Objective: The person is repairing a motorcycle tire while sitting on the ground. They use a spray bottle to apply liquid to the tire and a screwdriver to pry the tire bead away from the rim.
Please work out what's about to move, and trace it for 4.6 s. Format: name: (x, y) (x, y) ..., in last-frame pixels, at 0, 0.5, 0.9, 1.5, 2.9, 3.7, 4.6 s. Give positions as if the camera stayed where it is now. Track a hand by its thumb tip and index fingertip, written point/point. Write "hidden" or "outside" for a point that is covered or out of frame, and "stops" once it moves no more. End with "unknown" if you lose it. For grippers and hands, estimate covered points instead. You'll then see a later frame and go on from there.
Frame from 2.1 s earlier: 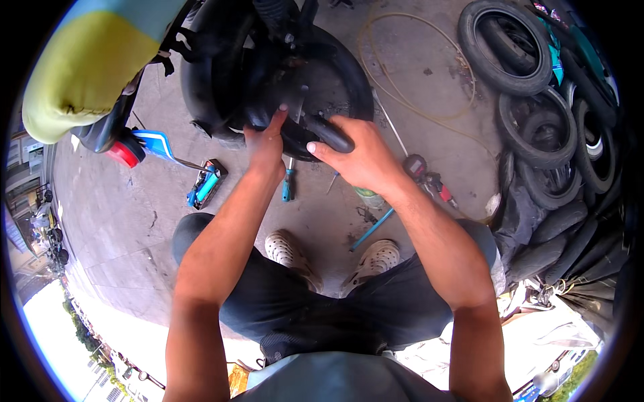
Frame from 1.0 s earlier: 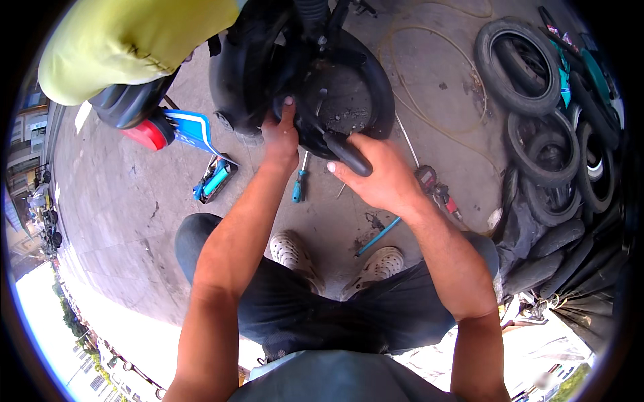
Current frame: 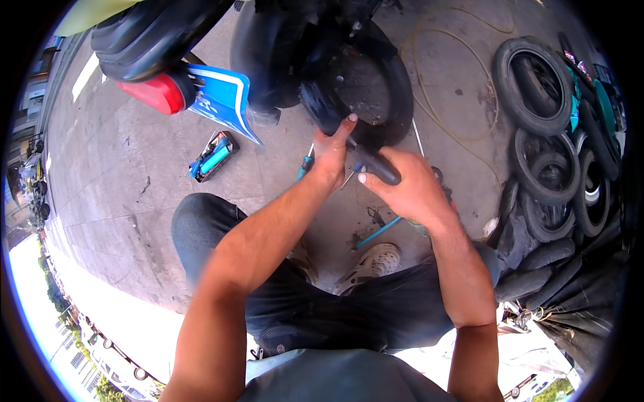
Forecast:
green spray bottle with black nozzle: (387, 177) (470, 192) (471, 212) (491, 215) (469, 175) (462, 155) (455, 166)
black rubber inner tube: (357, 85) (360, 84) (364, 86) (423, 84) (381, 42) (372, 43) (400, 96)
left hand: (356, 119)/(341, 117) (409, 152)/(406, 126) (401, 134)/(382, 105) (464, 53)/(445, 83) outside/(418, 38) (420, 10)/(398, 34) (421, 130)/(405, 87)
right hand: (365, 178)/(378, 166) (452, 166)/(458, 161) (454, 188)/(455, 174) (488, 183)/(487, 164) (464, 186)/(461, 166) (458, 165)/(455, 144) (458, 125)/(457, 98)

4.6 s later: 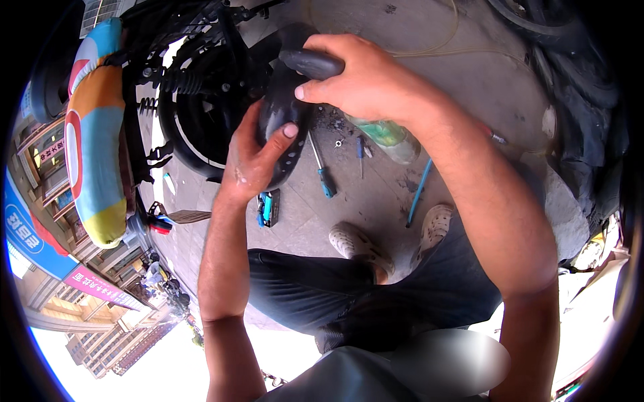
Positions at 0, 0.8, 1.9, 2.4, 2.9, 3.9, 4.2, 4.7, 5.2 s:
green spray bottle with black nozzle: (367, 116) (363, 146) (384, 152) (380, 143) (361, 152) (438, 57) (426, 69) stops
black rubber inner tube: (280, 106) (304, 108) (298, 100) (299, 94) (301, 95) (304, 92) (302, 93) (298, 94) (284, 101)
left hand: (292, 126)/(273, 98) (359, 150)/(357, 132) (316, 138)/(321, 137) (317, 138)/(319, 133) (321, 142)/(323, 135) (323, 140)/(323, 137) (323, 141)/(323, 137) (330, 164)/(329, 159) (320, 162)/(304, 130)
right hand: (307, 91)/(306, 59) (331, 146)/(331, 134) (337, 149)/(344, 139) (336, 138)/(339, 124) (331, 156)/(335, 139) (419, 38)/(432, 19) (358, 91)/(379, 102) (337, 113)/(344, 105) (318, 119)/(321, 103)

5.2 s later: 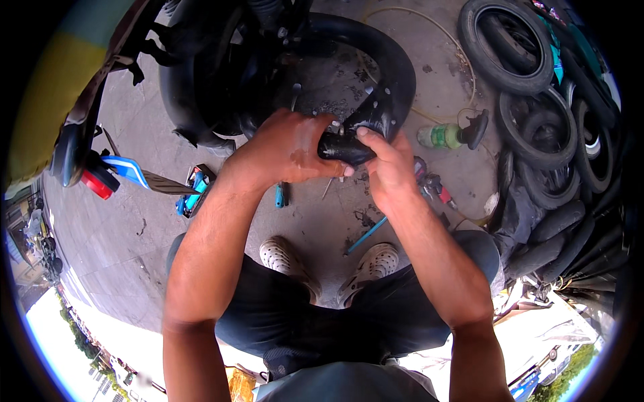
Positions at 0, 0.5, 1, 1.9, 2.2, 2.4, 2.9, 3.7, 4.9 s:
black rubber inner tube: (332, 90) (333, 84) (331, 86) (326, 86) (324, 84) (324, 83) (322, 82) (323, 85) (328, 86)
left hand: (343, 174)/(328, 130) (334, 146)/(322, 117) (329, 152)/(318, 121) (334, 156)/(320, 110) (336, 154)/(324, 115) (337, 155)/(325, 120) (333, 155)/(348, 128) (329, 162)/(328, 127) (338, 158)/(327, 131)
right hand: (360, 130)/(366, 116) (362, 103)/(361, 90) (362, 108)/(353, 93) (369, 108)/(358, 93) (373, 109)/(358, 92) unknown

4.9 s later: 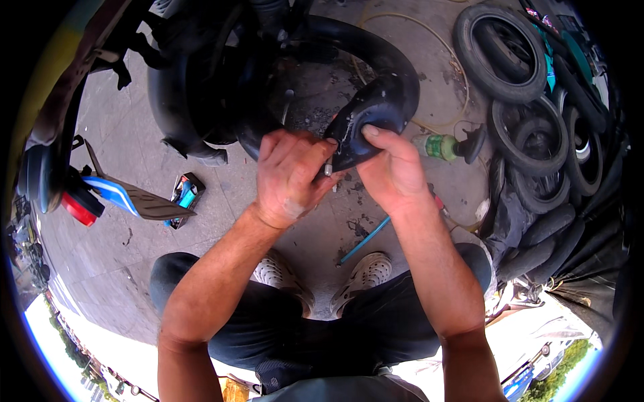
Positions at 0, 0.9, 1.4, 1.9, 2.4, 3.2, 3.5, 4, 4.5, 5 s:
green spray bottle with black nozzle: (448, 147) (448, 147) (448, 147) (448, 147) (448, 147) (448, 147) (448, 147) (445, 71) (513, 165) (496, 148)
black rubber inner tube: (330, 94) (361, 91) (361, 101) (379, 90) (365, 88) (354, 90) (357, 93) (333, 98) (336, 102) (341, 95)
gray block seat: hidden (495, 290) (495, 290) (463, 292) (448, 285) (420, 273) stops
left hand: (337, 171)/(330, 143) (345, 124)/(326, 78) (394, 136)/(364, 105) (429, 117)/(369, 66) (428, 121)/(359, 73) (374, 134)/(336, 83) (403, 164)/(359, 117) (384, 163)/(349, 133) (400, 139)/(363, 94) (391, 145)/(360, 89)
right hand: (368, 129)/(359, 105) (325, 149)/(356, 125) (477, 259)/(489, 250) (448, 301)/(452, 299) (437, 290)/(434, 293) (508, 85)/(510, 77) (411, 58)/(439, 53) (425, 43)/(421, 37) (501, 169)/(500, 147) (475, 128)/(472, 115)

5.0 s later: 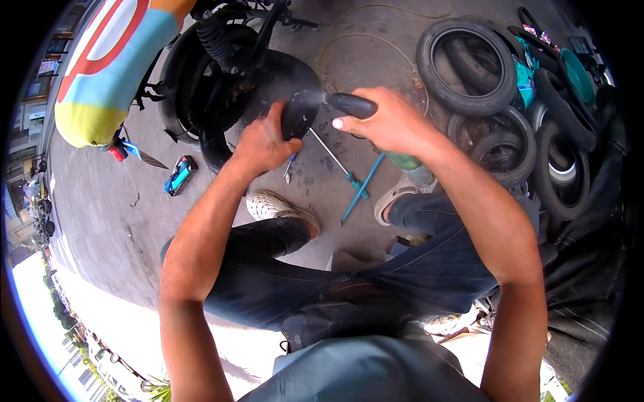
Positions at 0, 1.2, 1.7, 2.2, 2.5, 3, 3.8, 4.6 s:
green spray bottle with black nozzle: (394, 146) (388, 104) (367, 129) (381, 119) (360, 125) (295, 120) (298, 129) (349, 99)
black rubber inner tube: (264, 109) (266, 100) (239, 87) (237, 87) (226, 83) (223, 80) (228, 80) (252, 102)
left hand: (296, 142)/(283, 104) (298, 121)/(279, 89) (248, 77)/(232, 61) (239, 85)/(233, 66) (221, 63)/(215, 54) (218, 53)/(219, 49) (224, 57)/(223, 51) (251, 130)/(243, 108)
right hand: (341, 125)/(355, 117) (344, 75)/(353, 79) (313, 102)/(315, 92) (330, 77)/(335, 81) (324, 80)/(329, 84) (274, 121)/(288, 107) (282, 135)/(293, 128) (312, 70)/(318, 75)

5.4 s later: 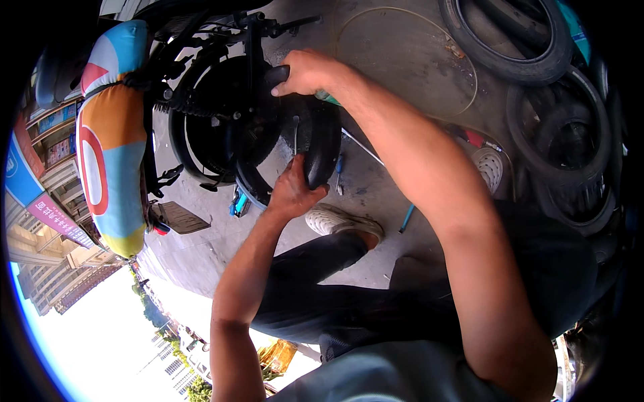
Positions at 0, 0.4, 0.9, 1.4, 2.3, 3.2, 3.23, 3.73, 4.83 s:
green spray bottle with black nozzle: (307, 88) (291, 84) (321, 67) (356, 61) (385, 33) (396, 30) (395, 30) (364, 132) (294, 153)
black rubber inner tube: (292, 146) (293, 138) (291, 133) stops
left hand: (323, 187)/(304, 158) (340, 182)/(322, 151) (316, 225)/(305, 192) (327, 224)/(317, 188) (324, 237)/(320, 200) (326, 239)/(316, 204) (329, 238)/(319, 202) (340, 241)/(330, 211) (350, 252)/(342, 228)
right hand: (274, 91)/(287, 76) (243, 90)/(252, 76) (273, 64)/(289, 60) (310, 38)/(323, 36) (367, 3)/outside (384, 18)/outside (377, 15)/outside (328, 120)/(339, 105) (262, 157)/(269, 138)

